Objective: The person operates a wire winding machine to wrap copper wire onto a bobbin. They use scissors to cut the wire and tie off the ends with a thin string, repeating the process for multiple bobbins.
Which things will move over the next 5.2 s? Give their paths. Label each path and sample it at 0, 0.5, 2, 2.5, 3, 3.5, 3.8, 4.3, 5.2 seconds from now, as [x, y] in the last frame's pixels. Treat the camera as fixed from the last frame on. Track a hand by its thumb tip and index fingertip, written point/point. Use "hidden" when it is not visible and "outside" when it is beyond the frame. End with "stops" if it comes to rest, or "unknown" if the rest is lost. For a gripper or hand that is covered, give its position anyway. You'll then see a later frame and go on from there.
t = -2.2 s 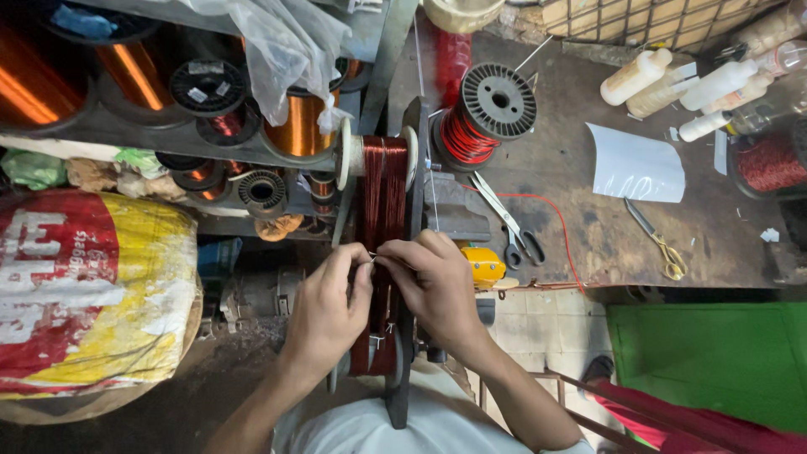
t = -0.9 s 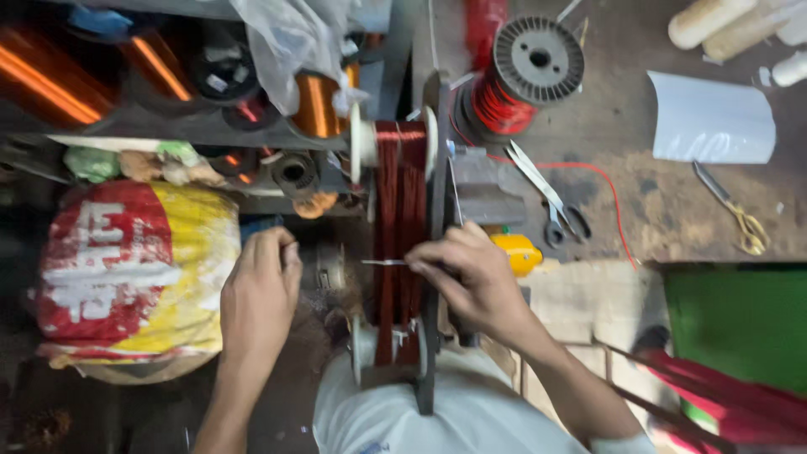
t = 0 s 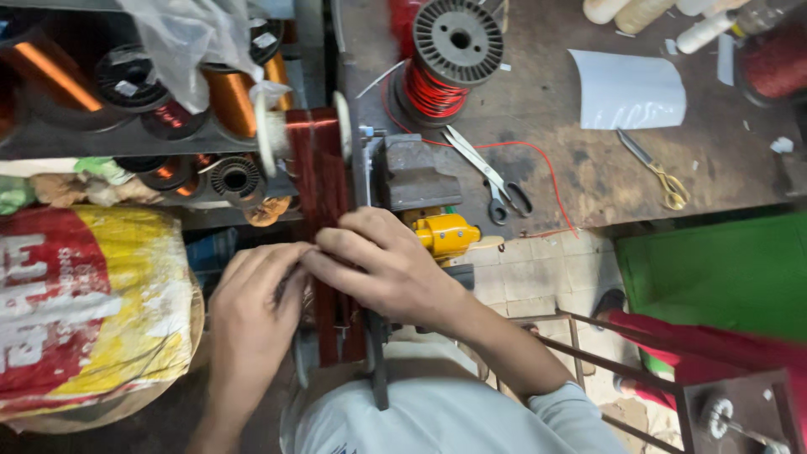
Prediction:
black-handled scissors: [493, 177] [490, 176] [344, 366] [436, 393] [506, 175] [476, 185] [476, 185] [476, 185] hidden
two-bobbin winding arm with copper coil: [332, 233] [330, 235] [343, 237] [333, 238] [333, 238] [330, 224] [332, 224] [344, 214] [342, 309]
thin white string: [334, 243] [334, 228] [379, 276] [378, 166] [378, 42] stops
left hand: [303, 270]/[303, 247] [303, 278]/[297, 270] [320, 344]/[313, 331] [378, 251]/[376, 236] [297, 270]/[293, 257] [319, 305]/[324, 306] [327, 327]/[309, 296] [359, 376]/[302, 345] [383, 295]/[301, 304]
right hand: [344, 280]/[318, 250] [503, 216]/[513, 198] [372, 448]/[350, 423] outside/[410, 400] [511, 217]/[522, 192] [507, 213]/[508, 206] [411, 359]/[409, 340] [380, 356]/[390, 321] [353, 302]/[304, 287]

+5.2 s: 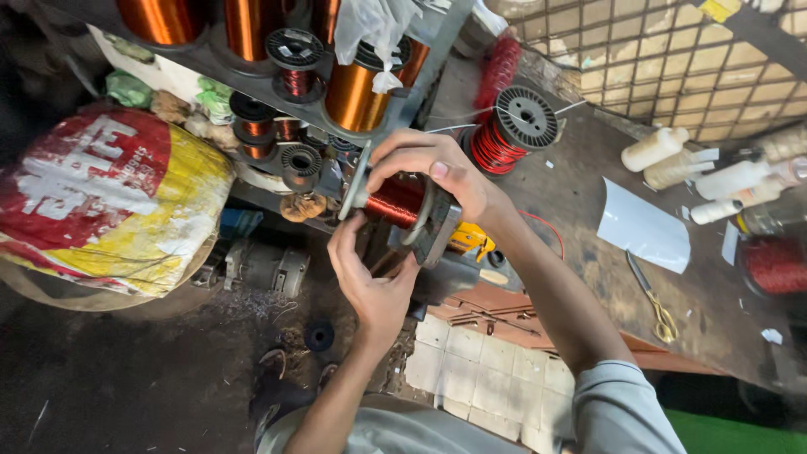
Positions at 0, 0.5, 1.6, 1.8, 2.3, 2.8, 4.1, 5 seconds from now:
two-bobbin winding arm with copper coil: [397, 214] [396, 219] [414, 160] [412, 167] [410, 173] [409, 178] [408, 193] [407, 191]
left hand: [410, 254]/[356, 216] [409, 254]/[366, 228] [469, 173]/[386, 117] [464, 172]/[386, 123] [451, 177]/[388, 134] [446, 188]/[388, 137] [336, 300]/[337, 283] [334, 305]/[343, 314]
right hand: [438, 164]/[380, 186] [437, 172]/[387, 196] [503, 45]/[409, 89] [486, 67]/[408, 105] [472, 88]/[403, 115] [462, 107]/[396, 125] [371, 303]/[382, 289] [515, 259]/[505, 248]

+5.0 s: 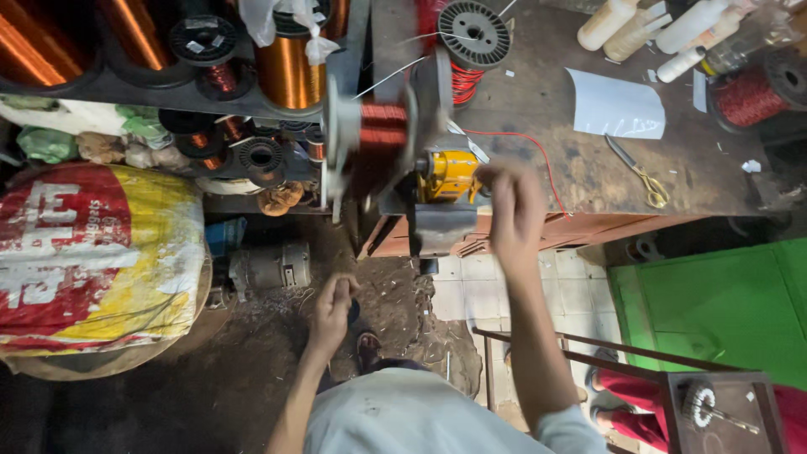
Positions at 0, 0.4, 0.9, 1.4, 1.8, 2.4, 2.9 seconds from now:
two-bobbin winding arm with copper coil: [376, 158] [373, 156] [372, 164] [374, 175] [374, 138] [373, 151] [391, 193]
yellow crank handle: [475, 187] [477, 192] [483, 207] [481, 207] [481, 205] [494, 203] [504, 176]
left hand: [346, 287]/[358, 291] [340, 308]/[348, 314] [341, 330]/[348, 330] [335, 320]/[344, 320] [337, 304]/[344, 307] [342, 318]/[346, 321] [342, 311]/[346, 312]
right hand: [503, 189]/[491, 181] [479, 222]/[483, 218] [493, 224]/[495, 224] [491, 208]/[497, 211] [499, 214]/[494, 193] [530, 200]/[526, 174] [535, 153]/[532, 152]

